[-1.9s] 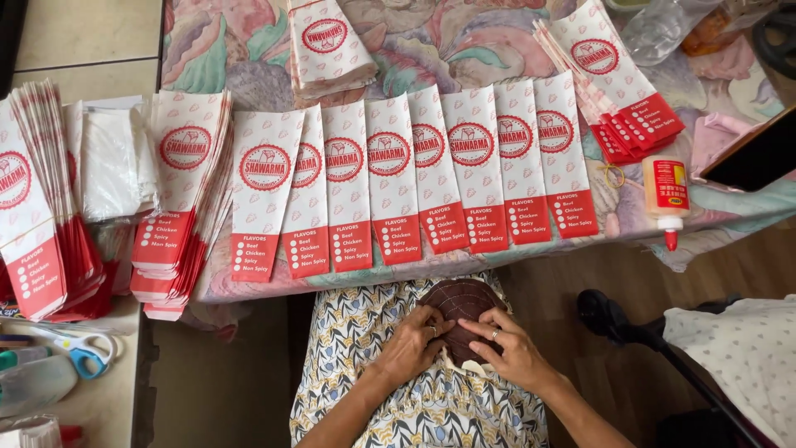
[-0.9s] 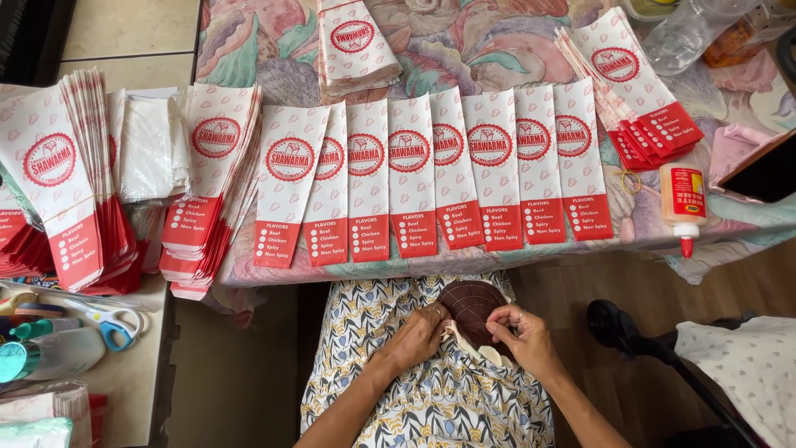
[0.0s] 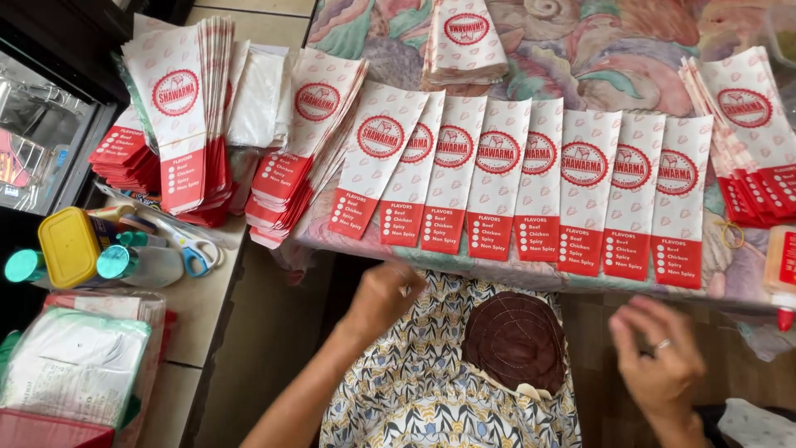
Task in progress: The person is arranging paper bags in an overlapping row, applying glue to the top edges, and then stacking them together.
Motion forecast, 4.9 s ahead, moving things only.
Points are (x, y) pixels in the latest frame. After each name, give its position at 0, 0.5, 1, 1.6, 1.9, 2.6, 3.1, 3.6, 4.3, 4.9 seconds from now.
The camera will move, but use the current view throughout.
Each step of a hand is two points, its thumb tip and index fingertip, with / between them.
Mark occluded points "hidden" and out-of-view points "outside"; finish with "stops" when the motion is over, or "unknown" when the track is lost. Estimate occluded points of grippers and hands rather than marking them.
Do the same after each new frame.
batch of red-and-white shawarma bags: (516, 183) (516, 180) (497, 180) (504, 187) (521, 166) (486, 173) (495, 165) (487, 177) (505, 177) (507, 206)
left hand: (421, 282)/(421, 285) (409, 181)/(397, 140) (506, 180)/(478, 143) (514, 161)/(474, 154) (507, 160)/(475, 153) (466, 163)/(455, 148) (461, 160)/(446, 146) (465, 170)/(453, 156) (459, 175)/(452, 149) (426, 194)/(405, 142)
right hand: (619, 316)/(624, 310) (643, 203)/(680, 183) (540, 200)/(575, 173) (512, 195)/(564, 164) (520, 188)/(535, 148) (546, 197)/(545, 177) (548, 225)/(568, 192) (583, 236)/(582, 229) (539, 260)/(652, 217) (564, 245)/(598, 214)

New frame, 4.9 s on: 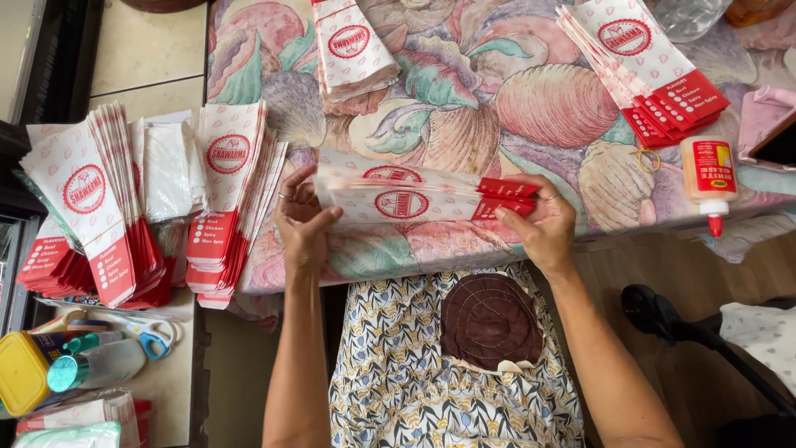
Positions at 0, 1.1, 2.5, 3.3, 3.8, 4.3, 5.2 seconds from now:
batch of red-and-white shawarma bags: (425, 195) (424, 207) (436, 207) (500, 271) (530, 370) (482, 280) (499, 260)
left hand: (344, 209)/(310, 165) (369, 222)/(347, 178) (388, 220)/(377, 194) (542, 338)/(514, 231) (564, 357)/(535, 356) (474, 251)/(469, 255) (472, 290)/(468, 252)
right hand: (490, 215)/(511, 177) (523, 206)/(516, 187) (509, 219)/(515, 202) (524, 295)/(538, 256) (539, 359)/(577, 354) (625, 248)/(643, 263) (546, 229)/(540, 211)

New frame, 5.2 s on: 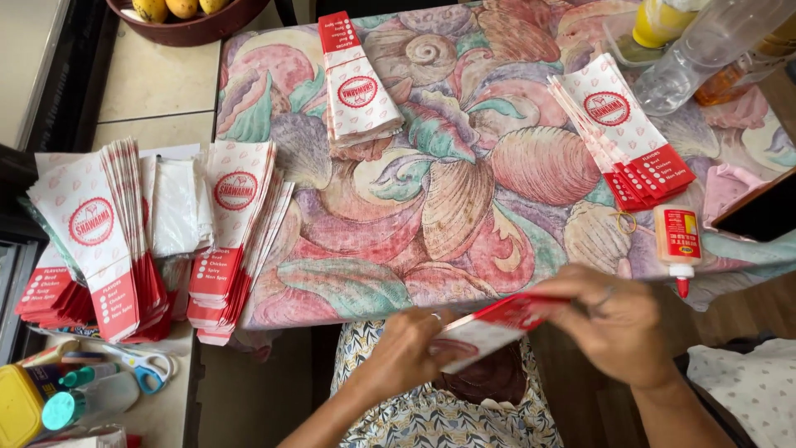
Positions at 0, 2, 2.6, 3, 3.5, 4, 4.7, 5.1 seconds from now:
loose pile of shawarma bags: (235, 239) (248, 233) (277, 240) stops
single shawarma paper bag: hidden (258, 209) (374, 210) (467, 200) (470, 203) stops
left hand: (465, 353)/(462, 315) (251, 286)/(244, 251) (415, 297)/(397, 268) (358, 286)/(361, 259) (485, 297)/(484, 286) stops
right hand: (536, 308)/(531, 292) (596, 211)/(603, 195) (408, 288)/(395, 261) (481, 270)/(474, 244) (491, 294)/(489, 280) (602, 182)/(626, 151) (638, 185)/(640, 137) (638, 160)/(636, 124)

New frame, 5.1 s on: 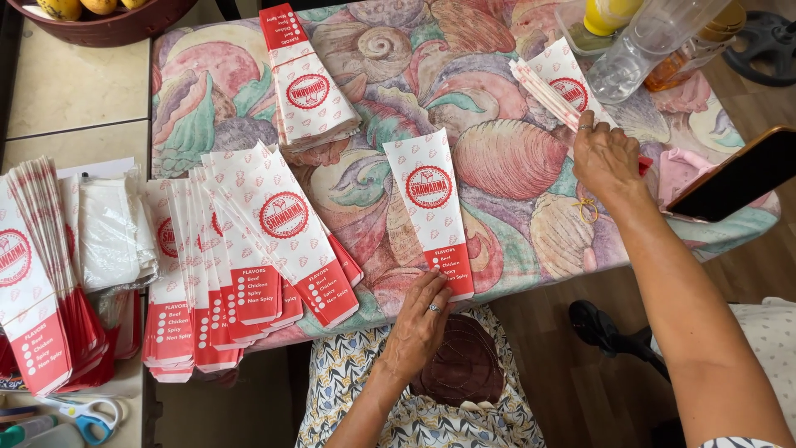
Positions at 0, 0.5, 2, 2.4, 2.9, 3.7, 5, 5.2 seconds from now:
single shawarma paper bag: (432, 212) (431, 211) (437, 212) (437, 209) (440, 208) (464, 202) (521, 190) (521, 190)
single shawarma paper bag: (296, 236) (296, 236) (296, 236) (296, 236) (296, 236) (296, 236) (431, 209) (432, 209)
left hand: (453, 303)/(451, 287) (454, 303)/(451, 288) (456, 302)/(453, 288) (459, 299)/(455, 290) (458, 292)/(457, 289) (364, 291)/(366, 257) (452, 299)/(450, 292) (451, 296)/(448, 291)
right hand: (594, 150)/(590, 114) (587, 125)/(586, 110) (550, 157)/(616, 89) (477, 283)/(471, 279) (467, 291)/(469, 290) (482, 286)/(476, 266) (459, 296)/(459, 292) (459, 291)/(460, 290)

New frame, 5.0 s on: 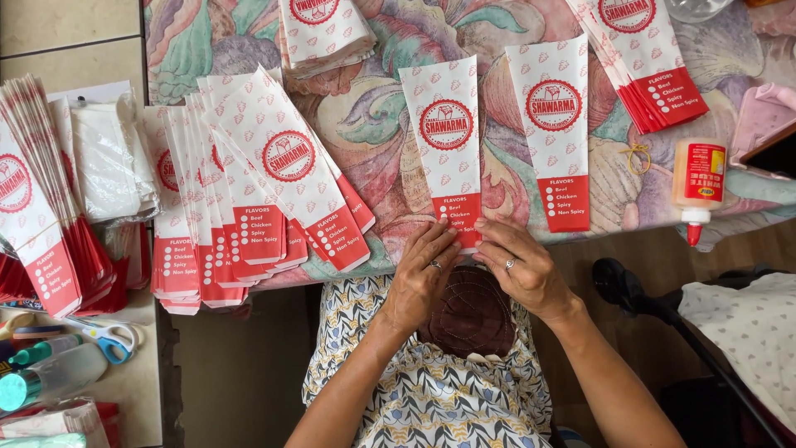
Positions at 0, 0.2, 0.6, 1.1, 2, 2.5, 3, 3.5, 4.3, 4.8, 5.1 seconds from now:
single shawarma paper bag: (448, 152) (449, 152) (453, 149) (505, 143) (512, 145) stops
single shawarma paper bag: (302, 177) (302, 177) (302, 177) (302, 177) (298, 181) (424, 154) (423, 158) (427, 154) (462, 149) stops
single shawarma paper bag: hidden hidden hidden hidden hidden (296, 160) (296, 160) (296, 160) (296, 160) (292, 163) (382, 160)
left hand: (464, 255)/(463, 247) (463, 251)/(461, 246) (454, 245)/(459, 234) (504, 240)/(519, 219) (347, 241)/(337, 203) (447, 229)/(454, 206) (440, 260)/(438, 250) (436, 245)/(438, 242) (462, 246)/(480, 227) (353, 227)/(345, 201) (408, 253)/(417, 223)
right hand: (473, 252)/(472, 247) (473, 247)/(474, 246) (485, 240)/(486, 235) (561, 230)/(561, 213) (567, 227)/(571, 215) (465, 249)/(459, 237) (445, 259)/(446, 249) (452, 242)/(456, 242) (514, 236)/(516, 215) (462, 244)/(457, 220) (462, 238)/(456, 219)

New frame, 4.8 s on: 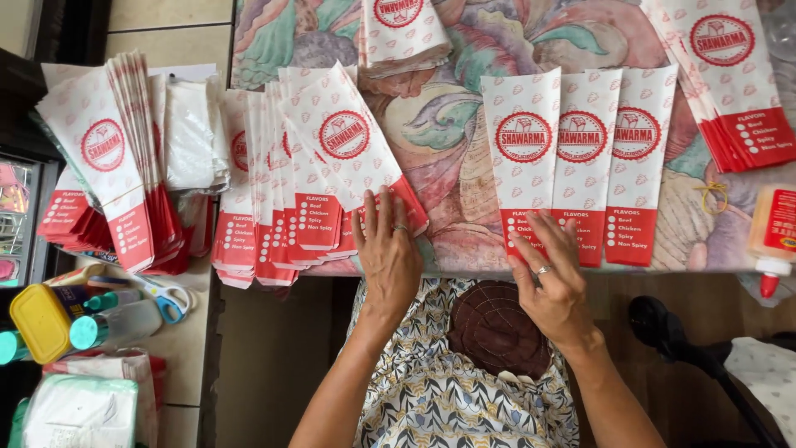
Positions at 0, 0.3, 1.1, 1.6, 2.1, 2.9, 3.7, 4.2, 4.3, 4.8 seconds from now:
single shawarma paper bag: (356, 157) (444, 164) (477, 165) stops
single shawarma paper bag: hidden (398, 134) (419, 150) (419, 150) (401, 164) (420, 180) (434, 165) stops
left hand: (405, 227)/(401, 200) (456, 259)/(469, 231) (478, 268)/(475, 261) (467, 257)/(475, 250) (409, 243)/(391, 211) (430, 241)/(456, 211) (435, 269)/(433, 259) (433, 254)/(432, 253) (429, 253)/(430, 251) (377, 202)/(362, 169)
right hand: (513, 258)/(512, 233) (513, 252)/(510, 233) (488, 269)/(488, 263) (491, 258)/(494, 257) (493, 260)/(486, 249) (493, 261)/(483, 250) (444, 269)/(444, 257) (444, 260)/(448, 259) stops

